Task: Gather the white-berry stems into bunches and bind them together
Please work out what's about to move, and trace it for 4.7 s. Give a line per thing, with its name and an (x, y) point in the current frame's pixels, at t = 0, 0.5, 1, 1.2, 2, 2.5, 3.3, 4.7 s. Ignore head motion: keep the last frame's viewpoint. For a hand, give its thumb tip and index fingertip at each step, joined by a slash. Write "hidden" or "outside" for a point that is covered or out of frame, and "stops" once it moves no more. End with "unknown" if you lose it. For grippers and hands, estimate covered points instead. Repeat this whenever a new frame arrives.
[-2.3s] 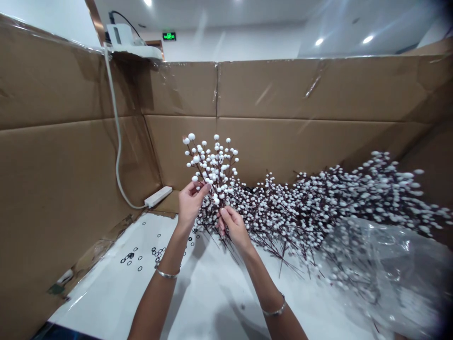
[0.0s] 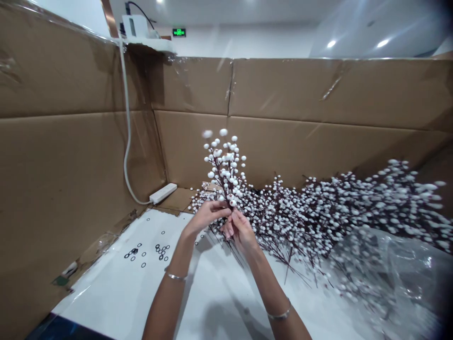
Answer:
bunch of white-berry stems: (226, 172) (288, 150) (290, 151) (287, 151) (292, 155) (279, 160) (246, 163) (297, 154)
white-berry stem: hidden hidden (186, 203) (176, 194) (221, 147) (227, 151) hidden hidden
right hand: (234, 212)/(232, 221) (269, 208)/(263, 218) (272, 207)/(266, 217) (269, 207)/(263, 218) (275, 203)/(269, 211) (264, 202)/(259, 209) (245, 207)/(241, 215) (278, 203)/(273, 211)

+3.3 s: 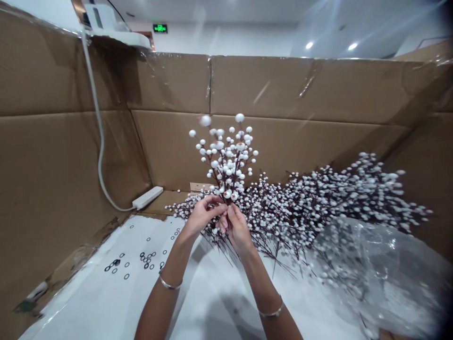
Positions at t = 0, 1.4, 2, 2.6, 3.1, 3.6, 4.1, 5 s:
bunch of white-berry stems: (228, 162) (275, 152) (269, 151) (265, 153) (260, 157) (240, 164) (226, 164) (212, 163)
white-berry stem: hidden (152, 169) (191, 149) (193, 148) (205, 148) (219, 158) hidden hidden
left hand: (227, 207)/(226, 205) (137, 192)/(136, 191) (188, 186)/(190, 191) (196, 189)/(197, 191) (204, 193)/(208, 194) (228, 205)/(228, 205) (225, 210)/(221, 206) (216, 207)/(223, 213)
right hand: (228, 207)/(225, 215) (259, 201)/(255, 209) (254, 202)/(250, 209) (252, 202)/(249, 209) (249, 202)/(246, 209) (233, 205)/(229, 209) (229, 206)/(226, 213) (218, 214)/(217, 225)

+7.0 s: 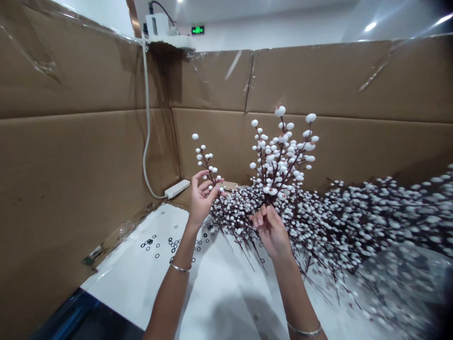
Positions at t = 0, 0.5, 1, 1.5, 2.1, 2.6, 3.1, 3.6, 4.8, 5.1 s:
bunch of white-berry stems: (280, 161) (274, 163) (256, 170) (251, 170) (267, 165) (310, 157) (328, 155) (324, 155) (287, 165) (291, 166)
white-berry stem: (207, 164) (214, 166) (225, 174) hidden hidden hidden hidden hidden hidden hidden
white-berry stem: hidden hidden hidden hidden hidden hidden (212, 181) (200, 153) (238, 158) (248, 156)
left hand: (220, 186)/(209, 172) (225, 188)/(205, 167) (241, 193)/(226, 179) (240, 195)/(225, 184) (220, 185)/(219, 183) (206, 192)/(207, 192) (220, 174)/(217, 177) (206, 141)/(203, 142) (242, 193)/(241, 183) (263, 209)/(260, 205)
right hand: (267, 208)/(264, 216) (263, 208)/(261, 216) (247, 210)/(244, 218) (245, 212)/(242, 216) (255, 210)/(253, 221) (283, 205)/(279, 216) (296, 205)/(289, 216) (294, 206)/(286, 218) (268, 206)/(261, 214) (271, 206)/(264, 212)

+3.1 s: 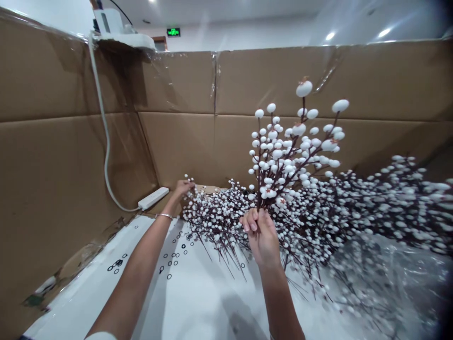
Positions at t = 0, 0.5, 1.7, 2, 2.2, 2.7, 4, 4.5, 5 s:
bunch of white-berry stems: (287, 156) (282, 156) (252, 168) (255, 169) (255, 169) (252, 167) (235, 155) (266, 153) (268, 156)
white-berry stem: (189, 187) (166, 161) (203, 164) (213, 161) (213, 161) hidden hidden hidden hidden
white-berry stem: hidden hidden (110, 276) (110, 276) (110, 276) (110, 276) (110, 276) (109, 237) (144, 207)
white-berry stem: hidden hidden (147, 250) (147, 250) (147, 250) (147, 250) hidden (145, 237) (160, 261)
left hand: (197, 178)/(195, 182) (170, 147)/(168, 148) (206, 202)/(208, 190) (231, 216)/(229, 211) (229, 212)/(228, 212) (231, 209)/(230, 209) (180, 210)/(184, 208) (122, 238)/(128, 233) (138, 208)/(142, 205)
right hand: (261, 209)/(257, 221) (258, 211)/(253, 223) (237, 212)/(232, 220) (240, 211)/(234, 218) (238, 212)/(232, 219) (236, 211)/(230, 218) (229, 218)/(228, 229) (246, 212)/(243, 225) (247, 213)/(244, 225)

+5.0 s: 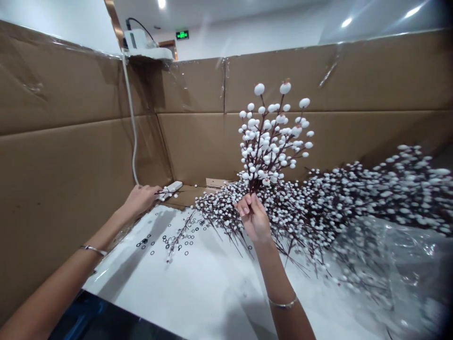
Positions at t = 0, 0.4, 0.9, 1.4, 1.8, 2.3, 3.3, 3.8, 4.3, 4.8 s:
bunch of white-berry stems: (269, 145) (239, 158) (255, 156) (255, 157) (252, 154) (249, 156) (240, 154) (263, 144) (256, 148) (235, 158)
white-berry stem: (166, 193) (193, 177) (221, 155) (231, 148) hidden hidden hidden hidden hidden hidden
white-berry stem: (177, 239) (177, 239) (177, 239) (177, 239) (177, 239) (177, 239) (177, 239) (179, 237) (152, 210) (201, 173)
left hand: (160, 194)/(162, 193) (192, 180)/(202, 184) (208, 179)/(206, 171) (244, 192)/(242, 195) (244, 191)/(239, 189) (241, 190)/(237, 190) (242, 194)/(246, 198) (186, 230)/(179, 228) (160, 211)/(164, 213) (204, 175)/(208, 181)
right hand: (251, 193)/(249, 204) (240, 196)/(235, 205) (249, 193)/(245, 202) (250, 193)/(244, 200) (247, 193)/(241, 201) (243, 193)/(238, 200) (240, 197)/(238, 207) (252, 193)/(249, 204) (246, 194)/(243, 205) (236, 196)/(234, 205)

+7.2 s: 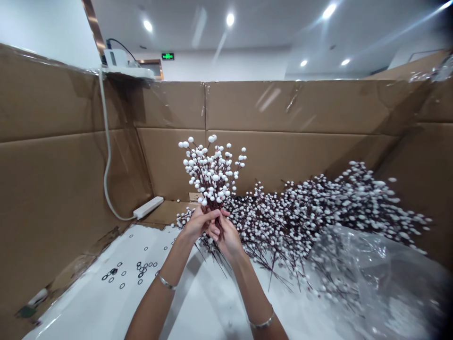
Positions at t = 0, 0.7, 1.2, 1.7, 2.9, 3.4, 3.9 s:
bunch of white-berry stems: (212, 175) (201, 174) (211, 169) (260, 162) stops
white-berry stem: hidden hidden hidden (191, 237) (154, 202) (157, 201) (155, 207)
left hand: (220, 212)/(223, 212) (206, 221)/(213, 228) (214, 219)/(221, 218) (197, 239)/(188, 251) (145, 211)/(147, 210) (147, 209)/(145, 209) (140, 213)/(137, 216)
right hand: (219, 212)/(215, 220) (210, 220)/(210, 226) (214, 217)/(212, 229) (240, 208)/(236, 219) stops

